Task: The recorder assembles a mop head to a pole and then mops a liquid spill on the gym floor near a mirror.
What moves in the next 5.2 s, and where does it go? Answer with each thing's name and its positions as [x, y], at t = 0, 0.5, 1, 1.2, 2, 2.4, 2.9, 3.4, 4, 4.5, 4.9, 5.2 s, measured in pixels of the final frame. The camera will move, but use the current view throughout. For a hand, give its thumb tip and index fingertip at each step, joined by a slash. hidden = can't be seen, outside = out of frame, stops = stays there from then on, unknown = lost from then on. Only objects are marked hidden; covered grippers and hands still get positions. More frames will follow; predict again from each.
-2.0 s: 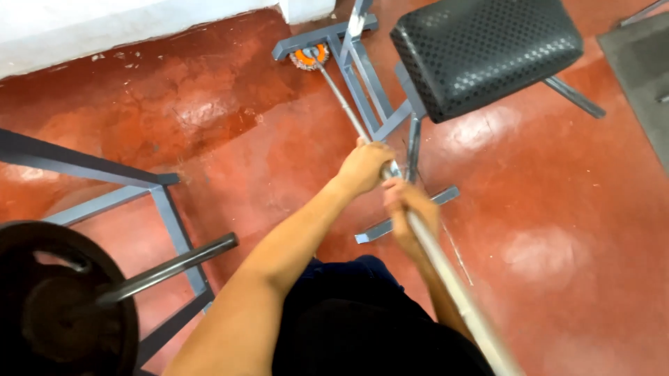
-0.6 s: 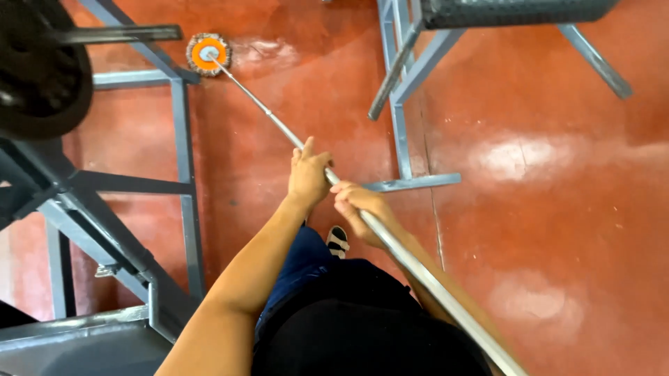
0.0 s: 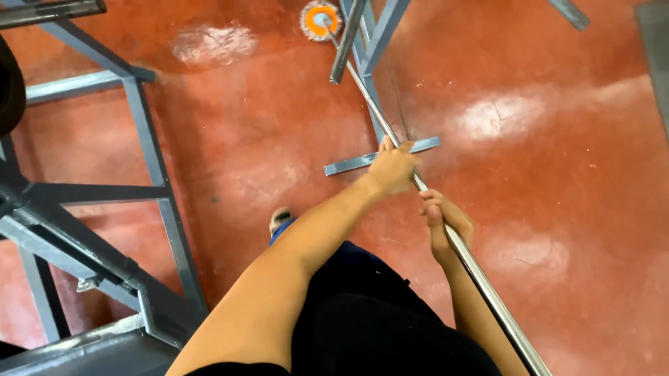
spin mop with round orange head and metal pole: [383, 122] [319, 165] [199, 207] [221, 193] [424, 182] [348, 210] [234, 248] [377, 249] [413, 261] [313, 297] [409, 281] [473, 289]
left hand: [408, 175]/[414, 167] [365, 204]/[361, 198] [252, 238]/[252, 222] [262, 229]/[241, 196] [439, 221]/[439, 200] [375, 234]/[378, 228] [280, 268]/[277, 252] [403, 277]/[403, 264] [441, 283]/[444, 274] [351, 299]/[349, 288] [441, 296]/[429, 286] [499, 315]/[486, 302]
right hand: [431, 204]/[420, 215] [357, 282]/[371, 276] [207, 259]/[204, 230] [266, 243]/[235, 205] [452, 254]/[445, 213] [395, 290]/[376, 244] [295, 317]/[273, 267] [428, 333]/[416, 286] [468, 344]/[454, 298] [384, 358]/[359, 314] outside/[458, 324] outside/[518, 342]

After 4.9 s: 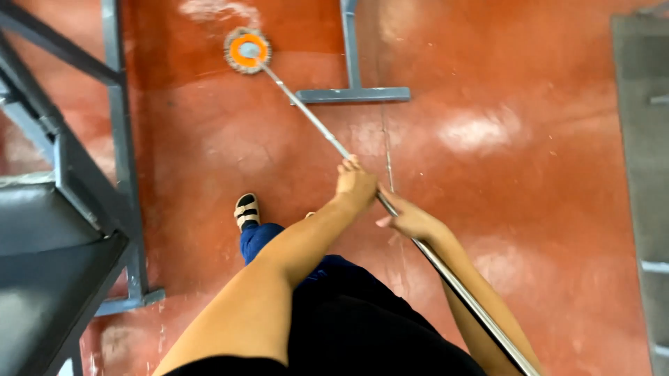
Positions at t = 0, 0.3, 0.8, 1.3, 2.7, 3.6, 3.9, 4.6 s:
spin mop with round orange head and metal pole: [340, 148] [403, 170] [329, 154] [195, 173] [305, 257] [256, 48] [259, 24] [323, 129]
left hand: [373, 183]/[364, 178] [427, 210]/[418, 201] [364, 189]/[358, 185] [247, 193]/[246, 188] [351, 235]/[341, 238] [313, 70]/[309, 65] [315, 47]/[310, 46] [366, 115]/[355, 112]
right hand: [377, 226]/[378, 183] [438, 261]/[434, 212] [374, 242]/[359, 197] [267, 233]/[241, 195] [410, 259]/[362, 253] [343, 78]/[311, 53] [341, 49]/[308, 27] [428, 104]/[380, 105]

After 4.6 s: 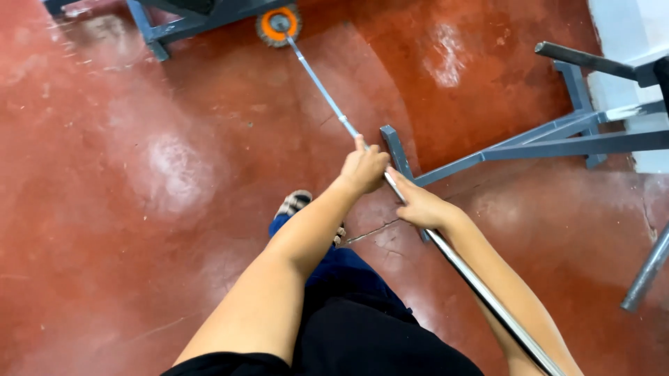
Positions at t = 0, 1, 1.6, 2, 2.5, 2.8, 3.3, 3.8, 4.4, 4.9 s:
spin mop with round orange head and metal pole: [349, 127] [405, 164] [363, 196] [217, 243] [297, 247] [399, 261] [484, 354] [458, 290] [390, 209] [405, 325]
left hand: [380, 174]/[380, 162] [422, 208]/[419, 205] [388, 235]/[388, 224] [268, 265]/[264, 258] [333, 273]/[330, 265] [411, 296]/[412, 287] outside [470, 325]/[464, 312] [409, 243]/[404, 237] [417, 351]/[410, 340]
right hand: [402, 213]/[387, 170] [441, 261]/[437, 216] [399, 304]/[392, 254] [277, 324]/[257, 284] [334, 357]/[327, 310] [416, 370]/[421, 326] outside outside/[485, 358] [414, 302]/[412, 259] outside

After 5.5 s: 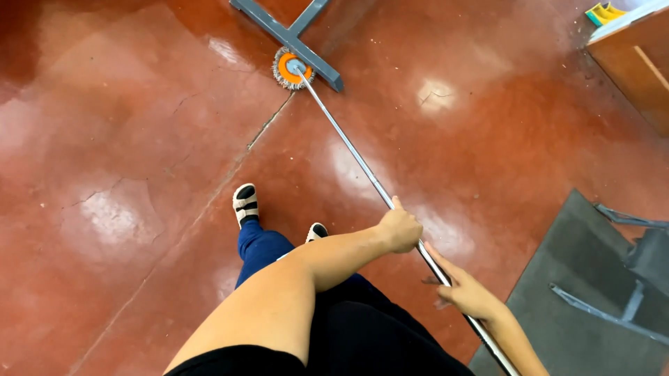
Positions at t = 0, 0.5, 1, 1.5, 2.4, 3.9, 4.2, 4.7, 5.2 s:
spin mop with round orange head and metal pole: [384, 194] [298, 139] [172, 64] [290, 144] [296, 207] [294, 283] [217, 287] [50, 358] [136, 373]
left hand: [409, 235]/[403, 233] [336, 178]/[332, 173] [228, 99]/[220, 92] [330, 166]/[326, 162] [333, 227]/[333, 224] [337, 274]/[330, 269] [271, 257]/[258, 243] [151, 348]/[134, 335] [188, 352]/[160, 337]
right hand: [444, 293]/[422, 246] [362, 217]/[338, 173] [243, 131]/[221, 96] [362, 221]/[341, 181] [373, 287]/[347, 245] [387, 338]/[365, 329] outside outside/[106, 363] outside/[168, 375]

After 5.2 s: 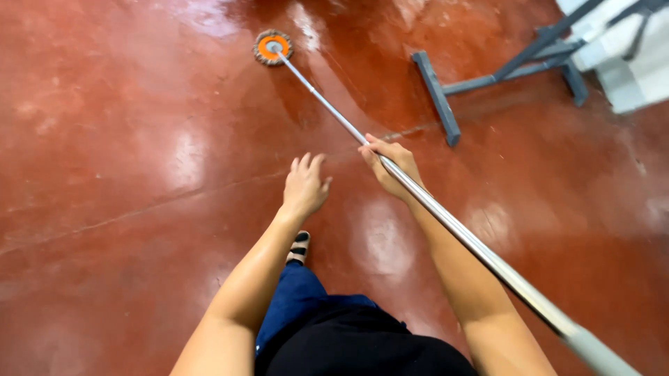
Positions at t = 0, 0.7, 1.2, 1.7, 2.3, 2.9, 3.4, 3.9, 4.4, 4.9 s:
spin mop with round orange head and metal pole: [353, 131] [460, 320] [396, 242] [422, 270] [418, 207] [493, 293] [495, 242] [502, 257] [484, 178] [395, 44]
left hand: [329, 183]/[323, 158] [525, 348]/[523, 346] [429, 271]/[431, 261] [468, 306]/[473, 300] [365, 271]/[366, 242] [412, 286]/[416, 265] [389, 266]/[388, 250] [489, 299]/[514, 268] [516, 221]/[520, 215] [386, 111]/[391, 91]
right hand: [364, 153]/[361, 151] outside [458, 305]/[453, 313] outside/[494, 375] [482, 270]/[466, 287] [547, 329]/[520, 334] [526, 258]/[514, 267] [572, 328]/[545, 337] [592, 243]/[556, 253] [448, 133]/[450, 116]

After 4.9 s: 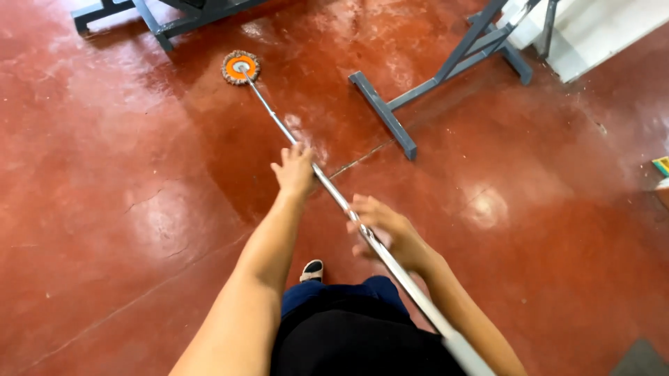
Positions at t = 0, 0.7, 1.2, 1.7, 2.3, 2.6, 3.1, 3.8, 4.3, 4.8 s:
spin mop with round orange head and metal pole: [290, 136] [452, 59] outside outside outside outside outside outside outside outside
left hand: [314, 182]/[313, 161] [419, 64]/[419, 52] outside [360, 5]/outside [349, 59]/[345, 54] [379, 14]/[376, 8] outside outside outside outside
right hand: [351, 252]/[349, 231] [643, 134]/[634, 147] [659, 48]/[642, 58] outside outside outside outside outside outside outside

